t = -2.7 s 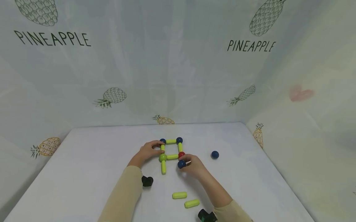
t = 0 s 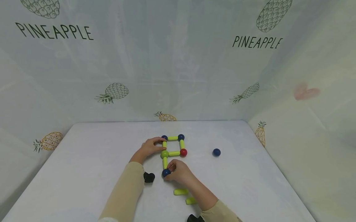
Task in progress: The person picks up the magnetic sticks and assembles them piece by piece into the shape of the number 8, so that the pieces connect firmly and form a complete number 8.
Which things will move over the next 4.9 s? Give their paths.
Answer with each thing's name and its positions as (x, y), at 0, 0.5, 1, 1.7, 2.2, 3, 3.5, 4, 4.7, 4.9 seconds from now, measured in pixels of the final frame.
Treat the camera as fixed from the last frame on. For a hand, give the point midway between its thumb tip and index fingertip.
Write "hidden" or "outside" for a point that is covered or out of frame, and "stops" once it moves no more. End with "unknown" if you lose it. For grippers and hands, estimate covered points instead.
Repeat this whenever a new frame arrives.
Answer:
lime green magnetic stick: (181, 192) (181, 192) (181, 192) (181, 192) (181, 189) (181, 174) (178, 171) stops
right hand: (166, 177) (170, 180) (174, 189) (179, 196) (180, 194) (179, 179) (177, 176) stops

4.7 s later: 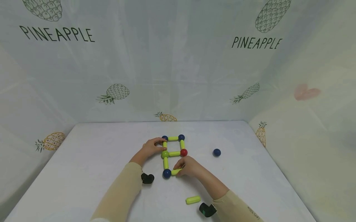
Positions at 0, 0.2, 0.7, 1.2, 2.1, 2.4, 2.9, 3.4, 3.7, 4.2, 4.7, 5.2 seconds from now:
dark blue magnetic ball: (217, 152) (217, 152) (217, 152) (217, 152) (217, 152) (217, 152) (217, 153) (216, 152) (214, 153) (207, 157) (200, 163) (194, 167)
left hand: (166, 146) (166, 147) (164, 150) (164, 155) (168, 174) stops
right hand: (175, 176) (176, 176) (182, 175) (194, 167) (211, 156) (215, 154) (217, 154) (216, 154) (214, 155) (206, 159) (199, 165) (193, 171)

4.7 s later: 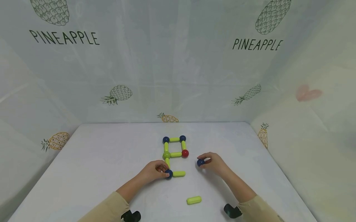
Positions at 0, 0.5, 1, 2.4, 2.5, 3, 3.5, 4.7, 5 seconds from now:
dark blue magnetic ball: (201, 163) (195, 167) (192, 169) (189, 171) stops
lime green magnetic stick: (194, 200) (194, 200) (194, 200) (194, 200) (194, 200) (194, 200) (194, 200) (193, 189) (192, 181)
right hand: (200, 165) (194, 171) (191, 173) (191, 176) (191, 177) (190, 188) (189, 199) (190, 195) (188, 185)

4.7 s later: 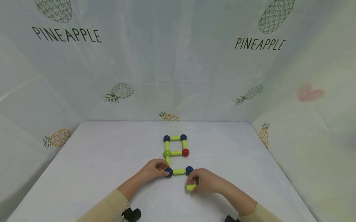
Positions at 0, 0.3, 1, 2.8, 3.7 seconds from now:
lime green magnetic stick: (194, 187) (192, 179) (188, 160) (187, 160) hidden
right hand: (191, 193) (189, 184) (186, 164) (187, 160) unknown

